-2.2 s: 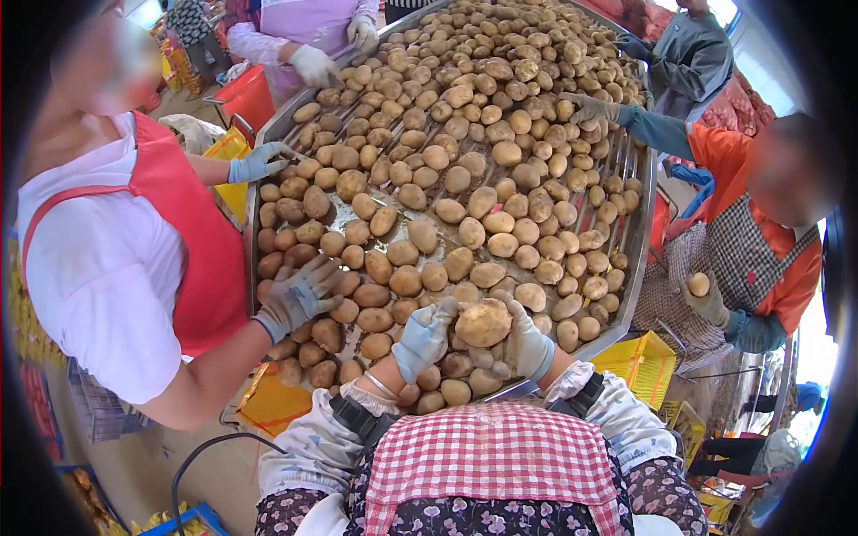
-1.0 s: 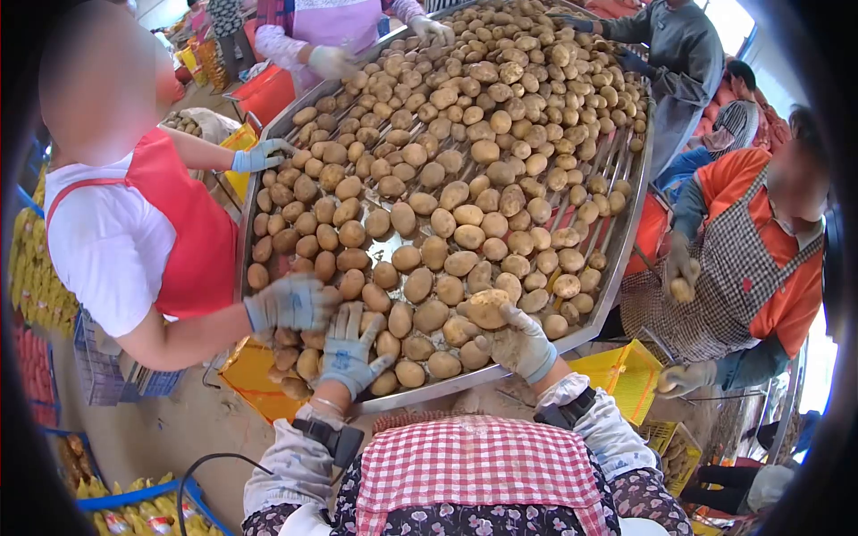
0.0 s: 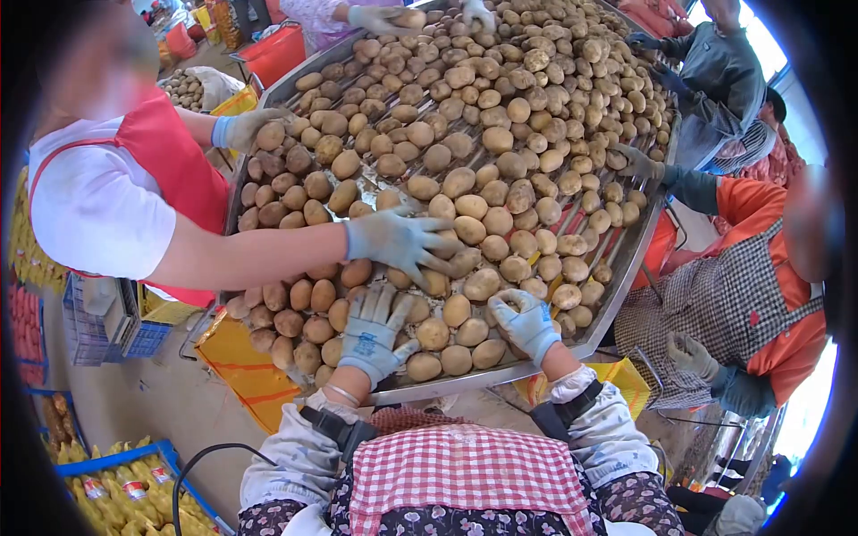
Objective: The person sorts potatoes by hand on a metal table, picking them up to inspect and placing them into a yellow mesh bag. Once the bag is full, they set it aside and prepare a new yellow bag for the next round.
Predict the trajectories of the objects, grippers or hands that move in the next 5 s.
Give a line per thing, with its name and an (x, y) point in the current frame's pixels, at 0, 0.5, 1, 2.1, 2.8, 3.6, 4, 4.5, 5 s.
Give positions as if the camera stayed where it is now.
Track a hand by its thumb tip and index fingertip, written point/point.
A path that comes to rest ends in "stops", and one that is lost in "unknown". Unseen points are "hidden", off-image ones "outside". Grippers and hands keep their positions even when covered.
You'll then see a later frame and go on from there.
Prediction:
large blotchy potato: (511, 310) hidden hidden (514, 319) (558, 329) (554, 322) (583, 358) (613, 422) hidden
round pale potato: hidden hidden hidden (525, 275) (554, 298) (571, 283) (596, 323) (636, 402) hidden
oval brown potato: hidden hidden hidden hidden hidden (508, 275) (553, 304) (621, 378) hidden
oblong tan potato: hidden hidden hidden (489, 282) (515, 281) (543, 280) (582, 309) (628, 390) hidden
left hand: (412, 345)/(407, 302) (372, 344)/(359, 300) (408, 341)/(408, 304) (423, 354)/(424, 317) (478, 184)/(475, 160) (515, 275)/(507, 253) (535, 324)/(565, 267) (604, 372)/(635, 361) (597, 359)/(615, 344)
right hand: (500, 301)/(499, 301) (494, 234)/(503, 204) (474, 256)/(485, 222) (559, 269)/(503, 261) (553, 303)/(559, 286) (602, 285)/(555, 268) (615, 330)/(583, 310) (653, 411)/(633, 388) (634, 403)/(623, 397)

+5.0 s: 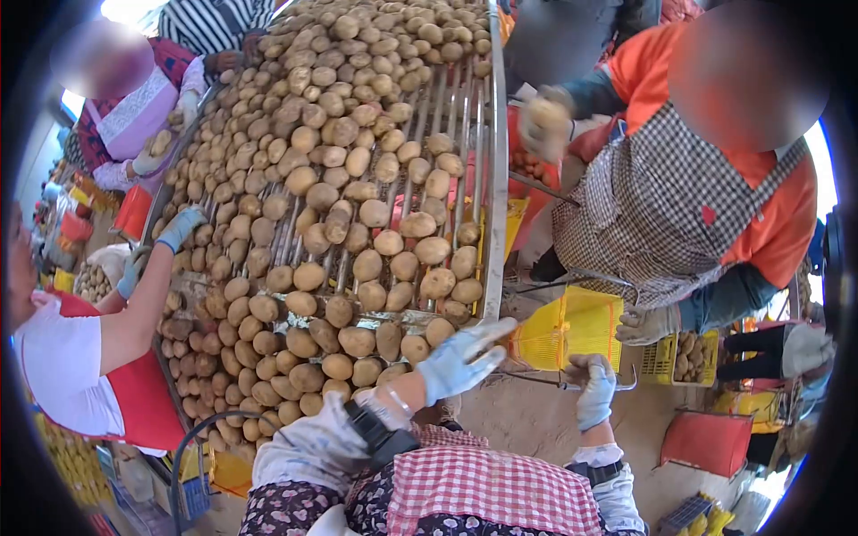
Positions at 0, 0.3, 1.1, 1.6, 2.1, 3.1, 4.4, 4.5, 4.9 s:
round pinkish potato: hidden hidden (366, 225) (383, 257) (313, 259) (313, 259) hidden hidden hidden
dark blemished potato: hidden hidden (344, 236) (344, 236) (344, 234) (373, 307) hidden hidden hidden
left hand: (494, 353)/(510, 325) (340, 383)/(312, 342) (298, 417)/(269, 390) (291, 413)/(261, 387) (307, 445)/(276, 419) (315, 406)/(283, 373) (316, 419)/(289, 393) (317, 414)/(292, 390) (337, 428)/(302, 409)
right hand: (593, 354)/(579, 350) (433, 285)/(438, 249) (377, 243)/(375, 205) (395, 227)/(361, 257) (337, 258)/(364, 218) (358, 326)/(349, 320) (581, 459)/(580, 458) (571, 452)/(569, 454) (703, 363)/(702, 362)

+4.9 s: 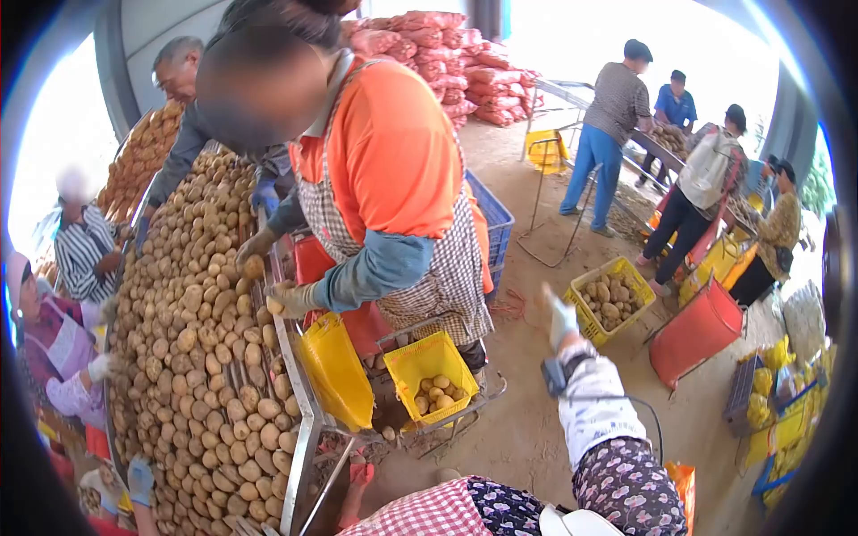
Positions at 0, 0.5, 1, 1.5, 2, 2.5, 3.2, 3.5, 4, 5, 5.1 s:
left hand: (263, 523)/(235, 516) outside outside outside outside outside outside/(203, 534) (183, 527)/(172, 523) (198, 531)/(184, 525) (176, 506)/(171, 503) (172, 504)/(172, 500)
right hand: (551, 303)/(558, 302) (454, 357)/(453, 353) (273, 509)/(242, 487) (270, 535)/(255, 531) (247, 530)/(230, 516) (239, 517)/(219, 496) outside/(229, 533) (244, 517)/(226, 502) (248, 498)/(233, 478) (257, 471)/(244, 452) (257, 471)/(243, 453)

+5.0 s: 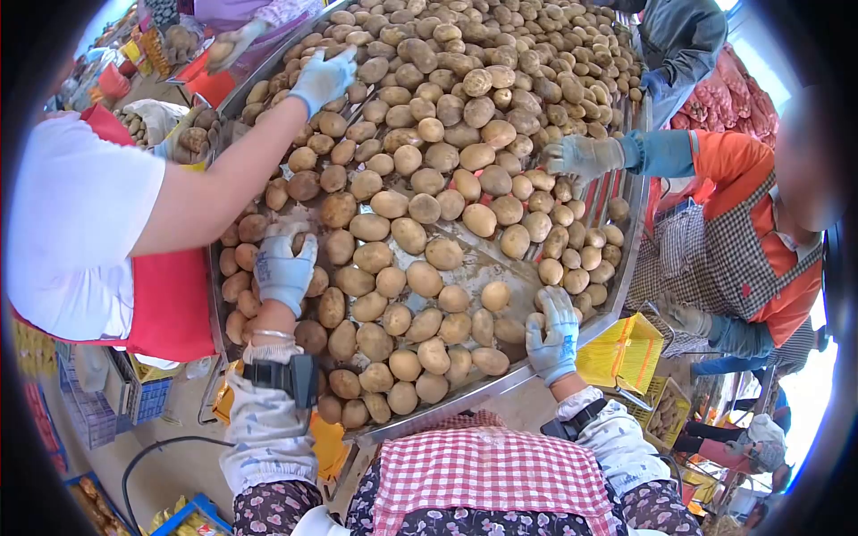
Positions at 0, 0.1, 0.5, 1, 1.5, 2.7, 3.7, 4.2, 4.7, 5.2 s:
handful of three tan potatoes: hidden hidden (540, 322) (557, 316) (552, 284) (610, 311) (620, 376) (627, 368) (634, 305) (585, 238)
smooth pale oval potato: hidden hidden hidden hidden hidden (585, 243) (585, 243) (581, 233) (524, 243) (464, 268)
dusty brown potato: hidden hidden hidden hidden hidden hidden hidden hidden (521, 279) (459, 306)
left hand: (311, 239)/(301, 226) (328, 245)/(330, 236) (432, 331)/(431, 294) (496, 298)/(496, 267) (455, 273)/(476, 272) (555, 294)/(564, 265) (570, 263)/(580, 241) (578, 246)/(583, 225) (506, 236)/(533, 244) (444, 258)/(479, 268)
right hand: (533, 323)/(543, 294) (532, 323)/(542, 294) (558, 296)/(519, 292) (566, 311)/(554, 301) (546, 275)/(554, 259) (644, 298)/(614, 288) (644, 356)/(615, 357) (650, 348)/(621, 349) (656, 288)/(624, 284) (585, 214)/(573, 213)

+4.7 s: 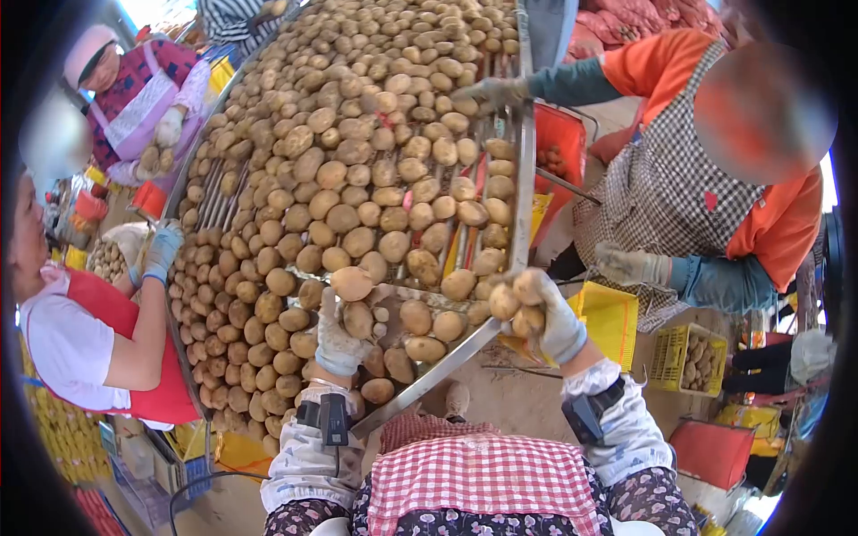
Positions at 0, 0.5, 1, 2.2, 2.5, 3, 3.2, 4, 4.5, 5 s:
handful of three tan potatoes: (519, 303) (446, 242) (452, 256) (477, 252) (457, 254) (480, 228) (530, 212) (575, 228) (565, 205) (562, 135)
smooth pale oval potato: (351, 283) (301, 325) (370, 242) (431, 262) (421, 256) (431, 212) (485, 189) (549, 207) (545, 180) (545, 116)
dusty brown potato: (358, 319) (305, 358) (368, 280) (405, 292) (410, 284) (422, 240) (471, 217) (537, 225) (535, 201) (541, 134)
left hand: (323, 286)/(366, 278) (278, 323)/(316, 321) (365, 242)/(382, 245) (438, 247)/(440, 264) (412, 238)/(432, 260) (432, 207)/(441, 208) (484, 184)/(492, 190) (560, 200)/(556, 208) (557, 176)/(553, 186) (544, 114)/(533, 119)
right hand: (542, 273)/(502, 280) (428, 218)/(432, 218) (462, 219)/(440, 233) (469, 211)/(454, 240) (442, 220)/(434, 244) (500, 192)/(463, 210) (552, 179)/(513, 189) (585, 202)/(561, 213) (579, 183)/(552, 192) (576, 118)/(552, 129)

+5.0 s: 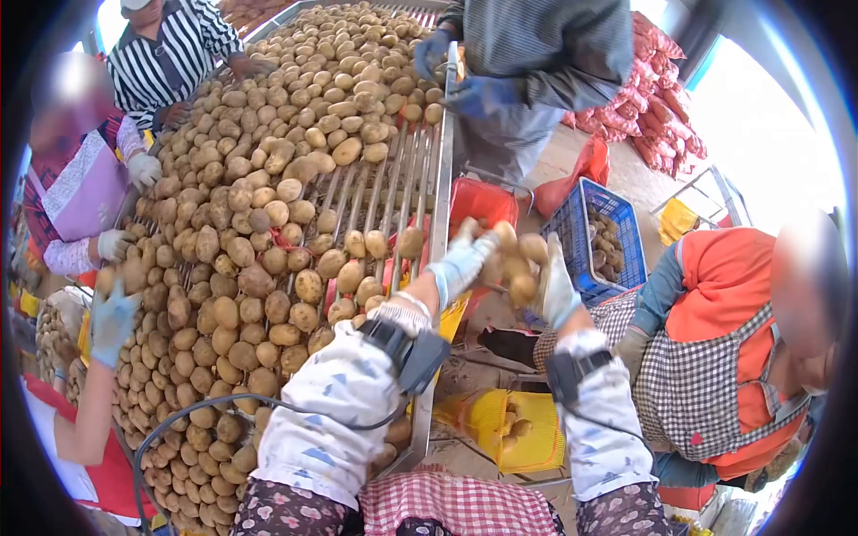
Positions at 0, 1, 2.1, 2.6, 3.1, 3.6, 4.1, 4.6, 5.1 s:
pair of small tan potatoes: hidden hidden (310, 531) outside outside outside outside outside outside
left hand: (501, 244)/(486, 234) (249, 503)/(211, 475) (221, 417)/(201, 394) (163, 412)/(150, 393) (173, 425)/(149, 399) (183, 442)/(173, 416) (182, 474)/(177, 459) (216, 498)/(188, 474) (224, 514)/(200, 492)
right hand: (551, 244)/(511, 255) (291, 479)/(283, 458) (298, 517)/(289, 504) (294, 535)/(286, 517) outside/(277, 519) (311, 535)/(307, 516) outside/(311, 516) outside/(318, 523) outside

